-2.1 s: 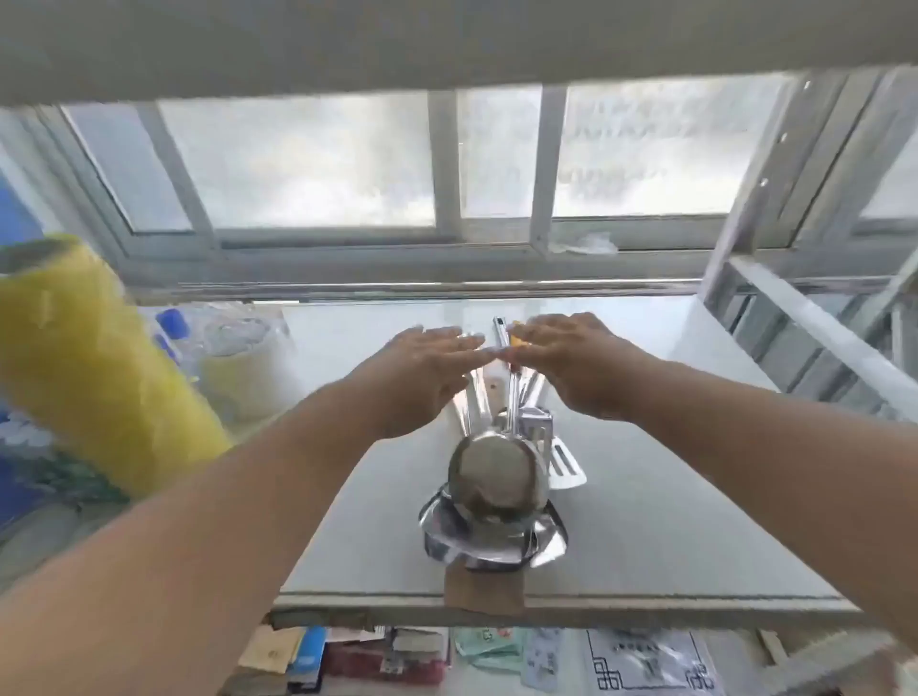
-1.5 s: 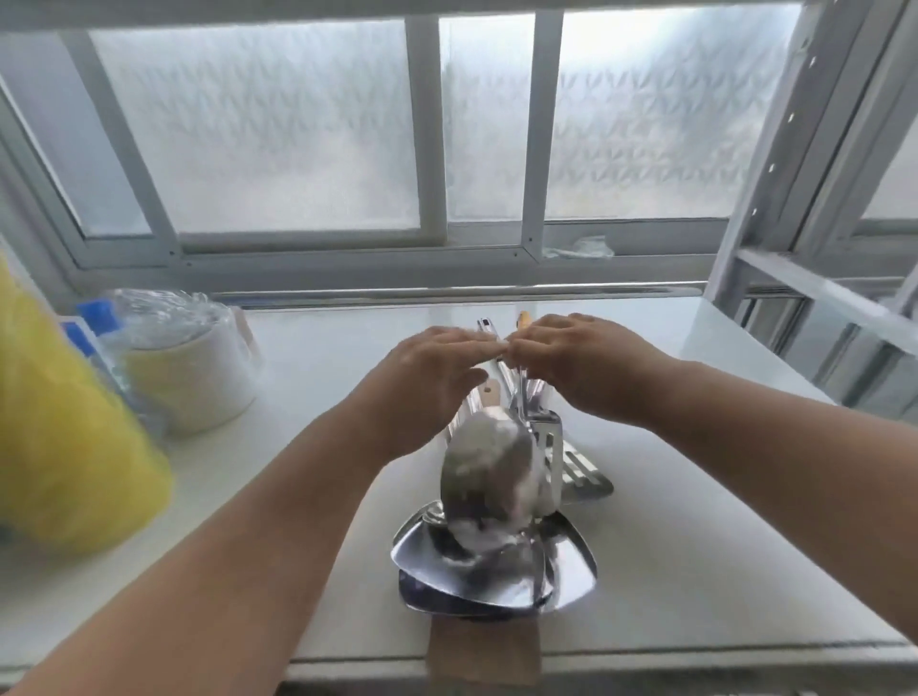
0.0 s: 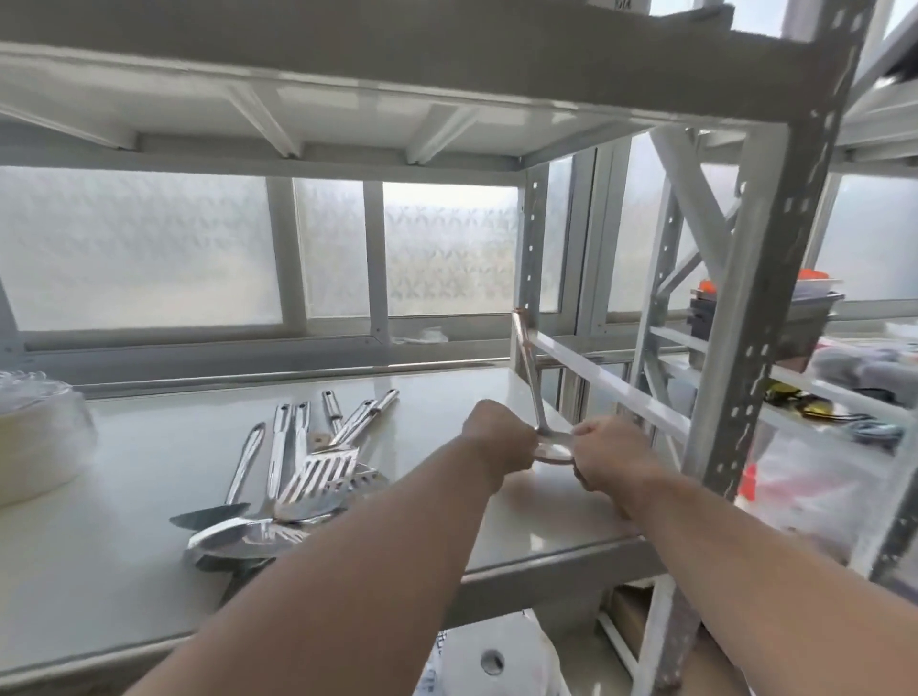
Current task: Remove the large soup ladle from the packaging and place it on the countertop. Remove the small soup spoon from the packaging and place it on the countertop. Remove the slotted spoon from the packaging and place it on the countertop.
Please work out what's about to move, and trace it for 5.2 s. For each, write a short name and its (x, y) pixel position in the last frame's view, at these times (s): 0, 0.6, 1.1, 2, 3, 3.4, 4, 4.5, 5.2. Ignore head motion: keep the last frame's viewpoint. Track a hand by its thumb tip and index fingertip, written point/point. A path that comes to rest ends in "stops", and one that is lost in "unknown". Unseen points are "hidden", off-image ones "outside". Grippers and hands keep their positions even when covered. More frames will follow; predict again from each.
large steel ladle with orange-trimmed handle: (541, 409) (516, 427) (490, 446) stops
small steel soup spoon: (229, 491) (222, 493) (215, 495) (482, 433) stops
steel slotted turner: (334, 459) hidden hidden hidden (162, 502) (257, 495) (361, 496) (90, 589) (90, 589)
steel slotted turner: (294, 424) (294, 424) (294, 424) (294, 424) (294, 424) (294, 424) (294, 424) (294, 424) (198, 480)
flat steel spatula: hidden hidden hidden hidden hidden hidden (252, 470) (124, 491) (74, 505)
left hand: (528, 443)/(526, 444) (437, 402)/(431, 409) (192, 525)/(192, 524) (396, 435)/(397, 435) (261, 466)/(268, 460) (365, 501)/(376, 474) (338, 512)/(342, 523) (233, 522)/(261, 519) (116, 539)/(96, 561)
right hand: (582, 450)/(567, 454) (498, 386)/(521, 408) (206, 498)/(233, 505) (508, 444)/(485, 453) (284, 433)/(287, 464) (380, 451)/(394, 438) (457, 469)/(459, 468) (323, 478)/(343, 475) (270, 459)/(263, 483)

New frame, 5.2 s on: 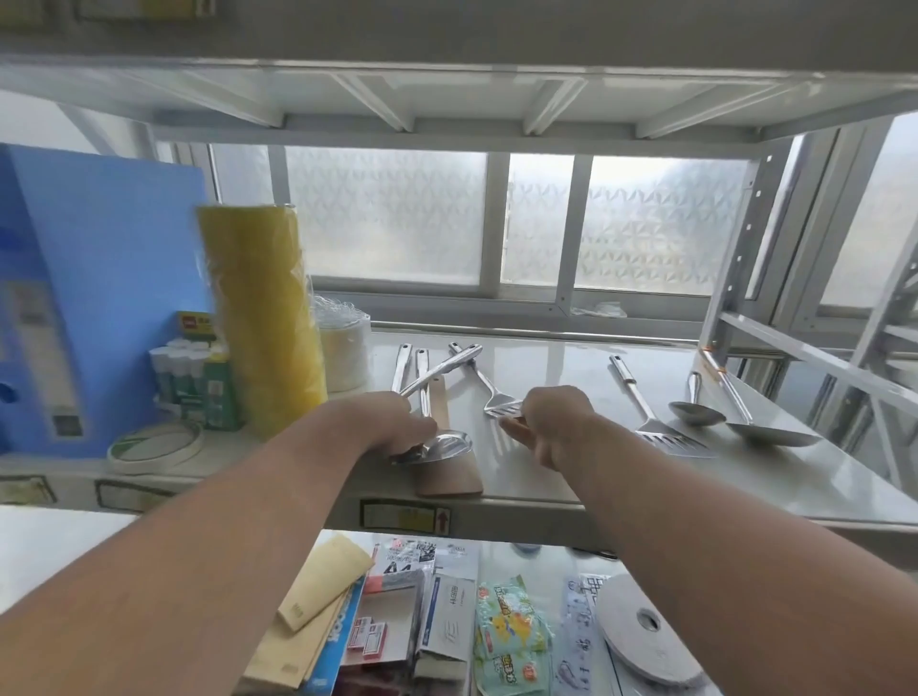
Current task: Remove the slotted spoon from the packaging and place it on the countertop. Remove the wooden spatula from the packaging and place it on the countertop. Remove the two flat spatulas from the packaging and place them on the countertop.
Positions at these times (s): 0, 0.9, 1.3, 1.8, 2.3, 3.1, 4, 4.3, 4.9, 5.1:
steel slotted turner: (493, 393) (584, 411) stops
wooden spatula: (445, 459) (445, 459) (445, 459) (447, 423) (537, 407) (523, 372) (523, 372) (523, 372) (523, 372) (519, 405)
flat steel spatula: (399, 397) (426, 391) (416, 407) (398, 404) (417, 398) (437, 397) (401, 404) (389, 406) (398, 383) (393, 392)
flat steel spatula: hidden hidden hidden (420, 404) (420, 404) (459, 417) (435, 399) stops
flat steel spatula: hidden hidden hidden (404, 385) (404, 385) (460, 408) (438, 402) (491, 390) (467, 409) (471, 412)
left hand: (429, 426)/(404, 440) (457, 392)/(436, 380) (412, 443)/(396, 442) (387, 436)/(382, 440) (413, 426)/(401, 429) (407, 425)/(412, 424) unknown
right hand: (529, 390)/(522, 407) (577, 426)/(581, 443) (472, 441)/(479, 452) (440, 473)/(449, 413) (530, 450)/(515, 451) (476, 449)/(483, 440) (488, 416)/(469, 394) (511, 416)/(488, 402) (470, 444)/(488, 466) (475, 459)/(486, 450)

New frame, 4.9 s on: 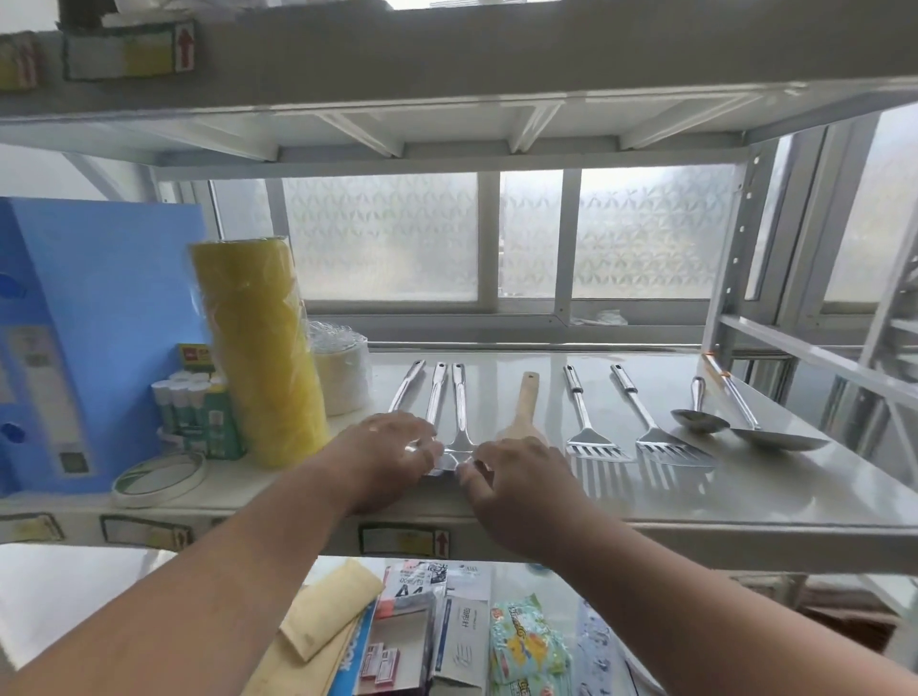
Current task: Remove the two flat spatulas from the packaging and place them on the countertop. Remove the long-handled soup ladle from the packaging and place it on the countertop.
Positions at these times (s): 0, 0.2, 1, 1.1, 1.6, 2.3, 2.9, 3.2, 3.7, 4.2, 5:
large steel ladle with orange-trimmed handle: (750, 416) (750, 416) (750, 416) (750, 416) (750, 416) (750, 416) (761, 408) (760, 397) (712, 395) (736, 311) (767, 324)
small steel soup spoon: (699, 410) (699, 410) (699, 410) (699, 410) (699, 410) (699, 410) (703, 392) (648, 381) (652, 404) stops
steel slotted turner: (651, 425) (651, 425) (651, 425) (651, 425) (638, 401) (592, 394) (588, 410) stops
steel slotted turner: (585, 423) (585, 423) (585, 423) (595, 411) (584, 404) (639, 410) stops
wooden spatula: (524, 420) (513, 421) (521, 415) (531, 422) (524, 413) (514, 388) (520, 418) stops
flat steel spatula: (396, 403) (391, 413) (376, 416) stops
flat steel spatula: (462, 428) (468, 430) (480, 408) (473, 385) (474, 402) (491, 405) stops
left hand: (439, 443)/(432, 453) (449, 435)/(433, 458) (514, 448)/(498, 403) (557, 456)/(543, 404) (497, 451)/(534, 437) (550, 420)/(532, 437) (704, 428)/(709, 433) (677, 415)/(674, 416) (608, 352)/(610, 364) (729, 348)/(740, 365) (756, 419)/(771, 394)
right hand: (465, 463)/(486, 485) (472, 478)/(484, 467) (583, 431)/(590, 422) (594, 440)/(603, 437) (551, 426)/(569, 463) (567, 421)/(584, 437) (779, 447)/(763, 444) (783, 441)/(783, 440) (812, 417)/(825, 389) (696, 438)/(720, 394) (805, 409)/(801, 400)

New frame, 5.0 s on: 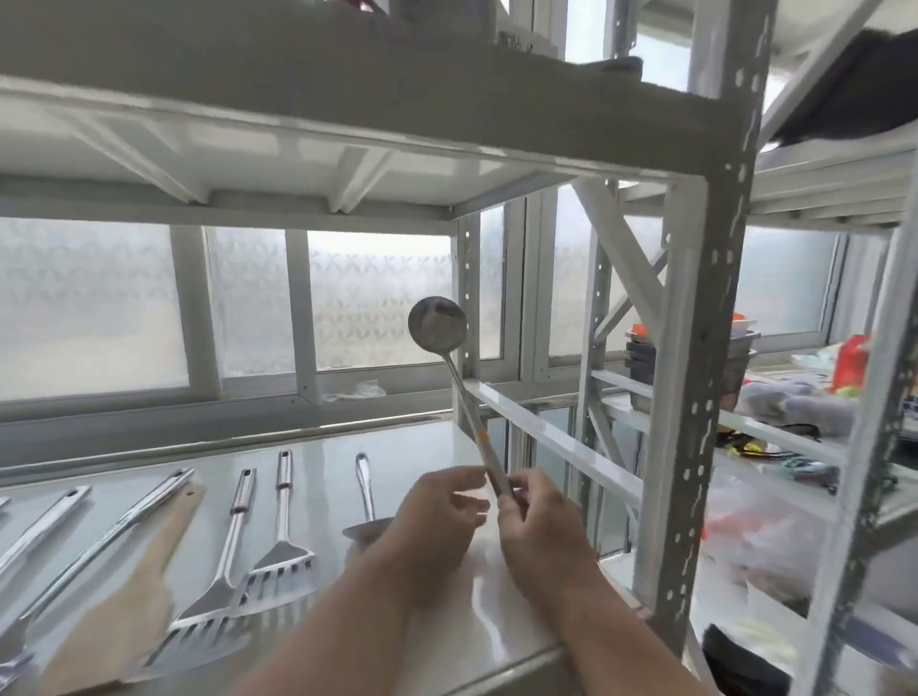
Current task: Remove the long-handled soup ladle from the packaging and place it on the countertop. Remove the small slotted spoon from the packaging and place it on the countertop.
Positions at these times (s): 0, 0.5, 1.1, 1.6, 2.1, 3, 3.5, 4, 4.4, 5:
large steel ladle with orange-trimmed handle: (466, 402) (460, 469) (480, 467) (477, 469) (478, 468) (477, 476) stops
small steel soup spoon: (370, 512) (370, 512) (370, 512) (370, 512) (370, 512) (365, 502) (329, 428) (373, 408) (453, 424) (418, 499)
left hand: (472, 510)/(486, 476) (489, 512)/(491, 480) (468, 523)/(512, 485) (464, 526)/(521, 493) (467, 525)/(518, 492) (378, 528)/(372, 526) (342, 433)/(336, 460) (274, 386)/(311, 402) (432, 484)/(432, 496) (432, 509)/(426, 510)
right hand: (507, 494)/(505, 483) (509, 507)/(507, 512) (519, 511)/(519, 510) (528, 513)/(522, 507) (532, 511)/(526, 503) (500, 524)/(501, 487) (366, 503)/(384, 443) (400, 476)/(394, 490) (450, 493)/(443, 509) (442, 550)/(444, 554)

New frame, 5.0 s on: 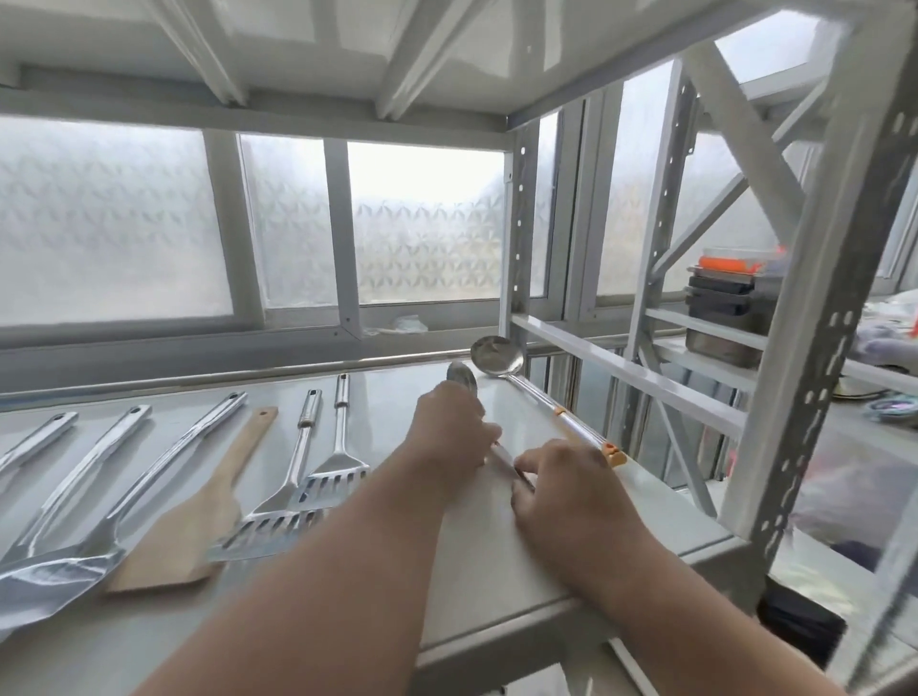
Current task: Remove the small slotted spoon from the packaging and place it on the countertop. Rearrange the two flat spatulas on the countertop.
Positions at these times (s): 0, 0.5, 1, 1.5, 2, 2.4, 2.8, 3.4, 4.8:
small steel soup spoon: (483, 423) (494, 415) (492, 403) (498, 406) stops
steel slotted turner: (340, 449) (340, 449) (340, 449) (340, 449) (340, 449) (340, 449) (340, 449) (314, 454) (347, 382)
steel slotted turner: (291, 481) (291, 481) (291, 481) (291, 481) (291, 481) (291, 481) (291, 481) (262, 460) (387, 400)
left hand: (494, 435)/(488, 436) (514, 438)/(517, 426) (501, 431)/(521, 420) (493, 441)/(526, 424) (486, 443)/(528, 422) (492, 447)/(527, 425) (491, 447)/(526, 428) (373, 526)/(352, 492) (387, 532)/(380, 540)
right hand: (515, 472)/(514, 477) (463, 527)/(520, 474) (473, 490)/(513, 454) (489, 491)/(522, 454) (495, 487)/(527, 454) (499, 487)/(529, 452) (500, 484)/(527, 452) (515, 498)/(523, 519) (377, 441)/(358, 483)

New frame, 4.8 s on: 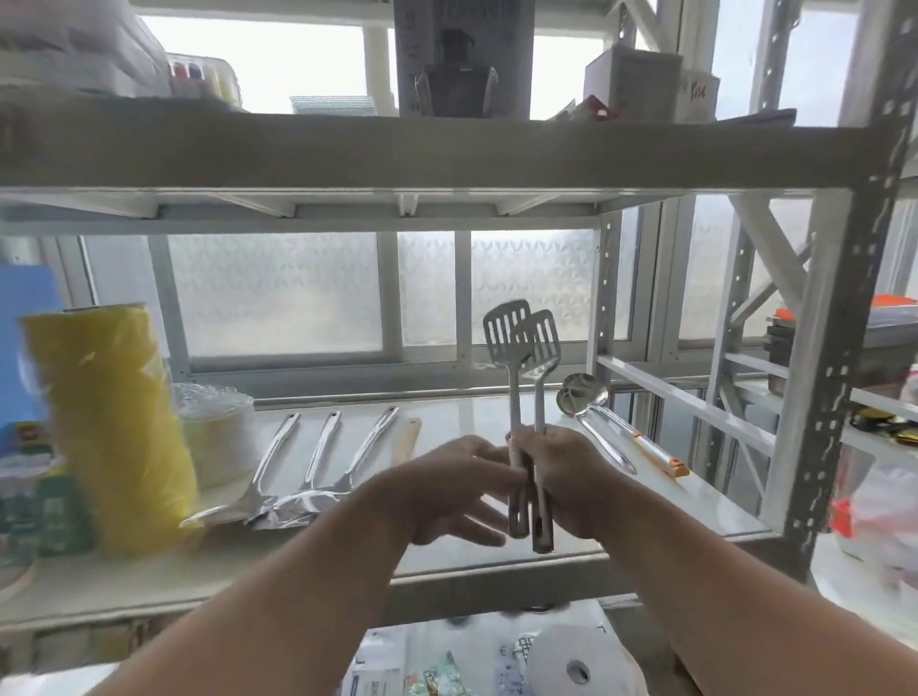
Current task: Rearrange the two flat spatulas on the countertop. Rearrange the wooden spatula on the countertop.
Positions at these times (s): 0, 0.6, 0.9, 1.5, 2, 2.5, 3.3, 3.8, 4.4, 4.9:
steel slotted turner: (514, 395) (535, 452) (535, 449) (545, 415) (536, 417) stops
steel slotted turner: (539, 402) (501, 453) (505, 455) (500, 419) (500, 423) (498, 421) (504, 421) (504, 422) stops
wooden spatula: (406, 442) (406, 442) (406, 442) (406, 442) (406, 442) (406, 442) (406, 442) (406, 442) (406, 442) (394, 465)
left hand: (527, 476)/(521, 484) (521, 493)/(508, 483) (533, 531)/(525, 500) (528, 479)/(512, 477) (523, 479)/(523, 457) (521, 471)/(523, 456) (521, 471)/(524, 443) (525, 471)/(524, 441) (527, 475)/(526, 443) (464, 491)/(429, 486)
right hand: (515, 432)/(505, 455) (536, 470)/(547, 457) (559, 506)/(552, 501) (555, 462)/(554, 463) (558, 460)/(549, 454) (562, 464)/(560, 470) (566, 464)/(563, 473) (561, 459)/(568, 453) (559, 460)/(568, 452) (547, 459)/(547, 428)

